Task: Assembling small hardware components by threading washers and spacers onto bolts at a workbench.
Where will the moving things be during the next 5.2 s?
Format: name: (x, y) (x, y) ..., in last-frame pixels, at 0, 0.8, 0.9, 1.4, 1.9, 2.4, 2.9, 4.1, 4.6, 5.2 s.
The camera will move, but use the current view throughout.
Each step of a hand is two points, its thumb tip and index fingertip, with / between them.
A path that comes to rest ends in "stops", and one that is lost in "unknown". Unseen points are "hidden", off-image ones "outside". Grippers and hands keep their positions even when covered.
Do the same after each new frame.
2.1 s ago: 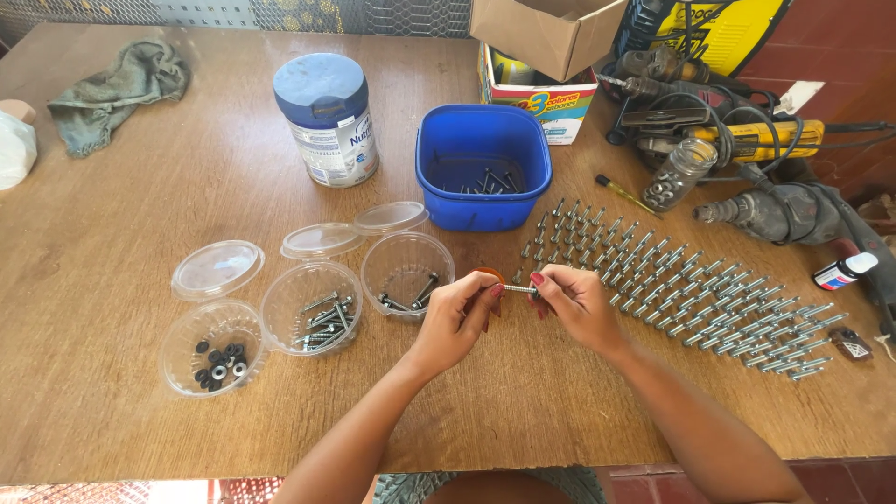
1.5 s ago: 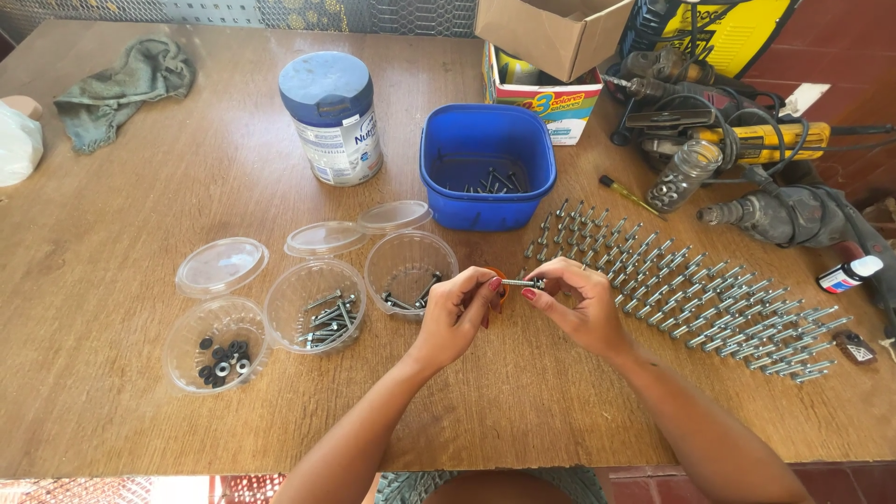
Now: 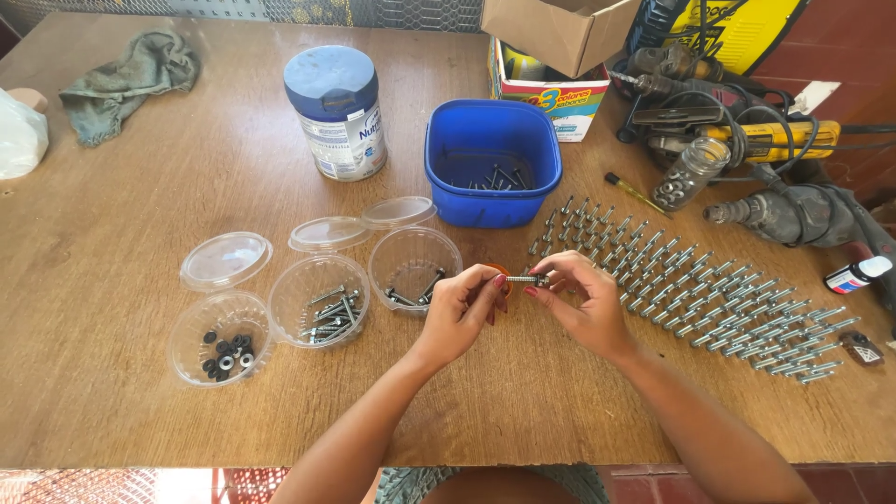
right hand: (529, 288)/(535, 270) (533, 289)/(538, 270) (530, 292)/(537, 273) (541, 271)/(541, 309) (527, 294)/(531, 278) (539, 278)/(526, 291) (532, 290)/(533, 282) (538, 280)/(537, 317) (526, 294)/(533, 277) (537, 286)/(523, 296)

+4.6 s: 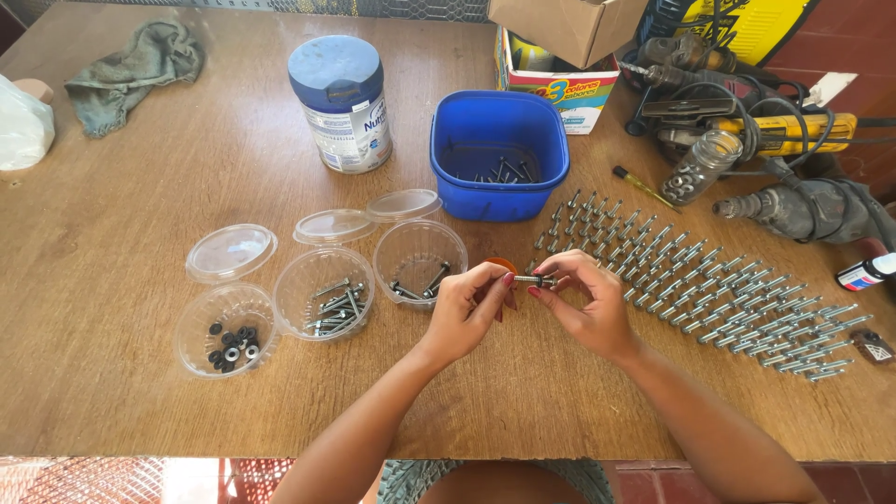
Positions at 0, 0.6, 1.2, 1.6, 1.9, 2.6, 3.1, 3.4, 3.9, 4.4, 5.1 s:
right hand: (533, 289)/(540, 271) (544, 281)/(530, 291) (540, 280)/(532, 288) (527, 293)/(535, 267) (531, 290)/(538, 271) (531, 291)/(537, 266) (543, 275)/(541, 314) (529, 294)/(533, 263) (539, 278)/(532, 285) (529, 295)/(530, 270) (540, 280)/(532, 300)

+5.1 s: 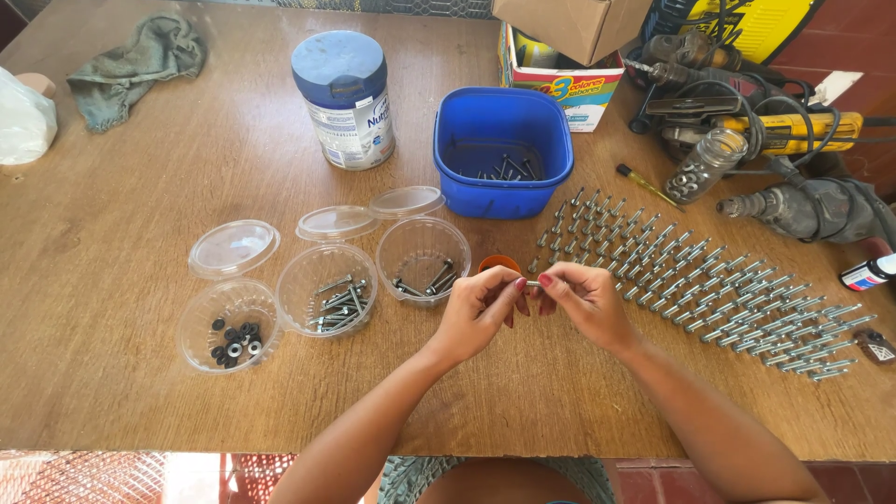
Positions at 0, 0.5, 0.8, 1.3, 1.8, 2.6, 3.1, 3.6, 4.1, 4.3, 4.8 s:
small black washer nut: hidden hidden hidden (538, 277) (535, 272) (525, 282) stops
left hand: (521, 282)/(530, 292) (517, 279)/(529, 289) (525, 287)/(533, 296) (514, 278)/(526, 286) (511, 272)/(521, 280) (532, 292)/(529, 272) (529, 292)/(533, 276) (523, 283)/(524, 267) stops
right hand: (543, 276)/(535, 297) (534, 286)/(535, 276) (545, 274)/(543, 312) (531, 286)/(534, 268) (561, 260)/(539, 292) (546, 273)/(533, 297) (547, 264)/(550, 312) (540, 277)/(536, 268) (548, 268)/(542, 299) (541, 275)/(535, 279) (554, 260)/(539, 296)

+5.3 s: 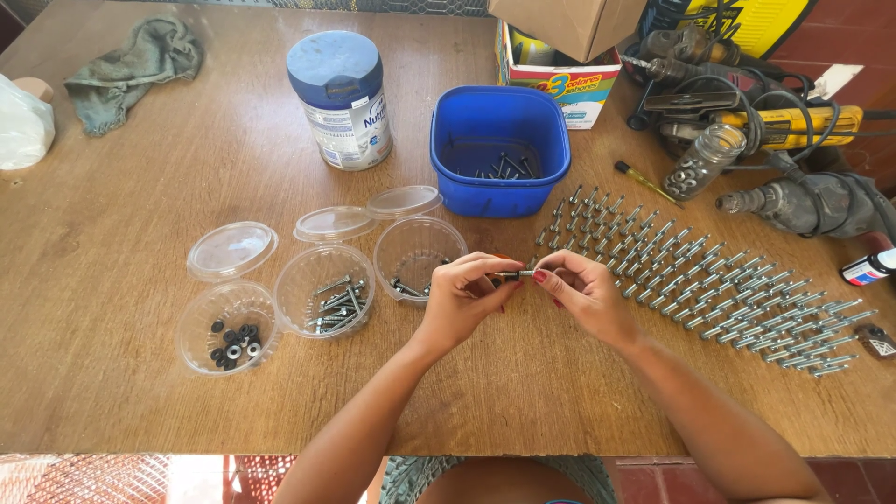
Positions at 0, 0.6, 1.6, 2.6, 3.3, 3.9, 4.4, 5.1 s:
right hand: (540, 272)/(530, 273) (544, 265)/(539, 299) (547, 264)/(539, 296) (549, 260)/(537, 296) (539, 279)/(541, 265) (539, 272)/(535, 263) (548, 262)/(529, 298) (538, 283)/(531, 259)

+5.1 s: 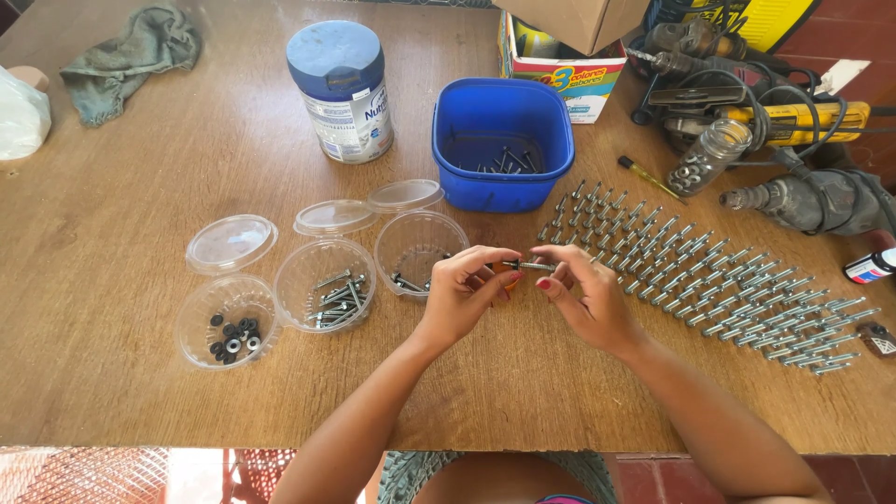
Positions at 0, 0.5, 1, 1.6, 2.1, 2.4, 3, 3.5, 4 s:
right hand: (543, 279)/(536, 254) (548, 261)/(539, 283) (553, 259)/(535, 264) (548, 266)/(538, 252) (557, 252)/(544, 283) (553, 262)/(541, 253) (561, 249)/(546, 286) (553, 267)/(552, 255) (553, 261)/(551, 263)

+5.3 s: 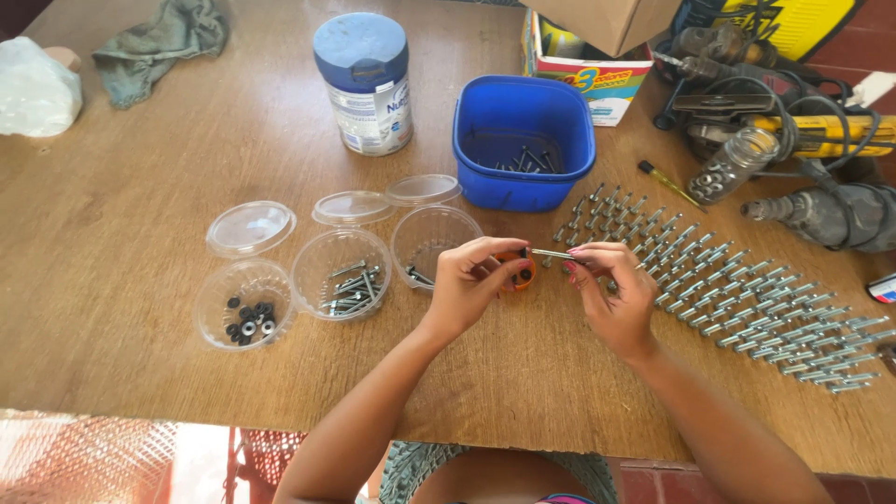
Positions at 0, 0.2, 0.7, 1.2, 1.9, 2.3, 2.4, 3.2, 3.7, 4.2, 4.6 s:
silver bolt: (553, 255) (552, 259) (460, 271) (323, 274) hidden hidden hidden hidden hidden hidden hidden
small black washer nut: (525, 252) (505, 244) (219, 296) hidden hidden hidden hidden hidden hidden hidden hidden
left hand: (526, 262)/(525, 243) (507, 252)/(506, 232) (229, 300)/(216, 285) (233, 312)/(223, 306) (293, 276)/(289, 268) (398, 249)/(397, 241) (406, 243)/(406, 235) (532, 270)/(524, 263) (510, 261)/(514, 263) (516, 264)/(518, 268) (512, 262)/(515, 271)
right hand: (569, 260)/(576, 256) (565, 264)/(571, 260) (478, 269)/(480, 267) (331, 271)/(322, 265) (425, 263)/(416, 257) (450, 286)/(434, 279) (451, 287)/(433, 278) (553, 261)/(555, 244) (546, 271)/(548, 248) (559, 256)/(547, 262) (549, 270)/(548, 253)

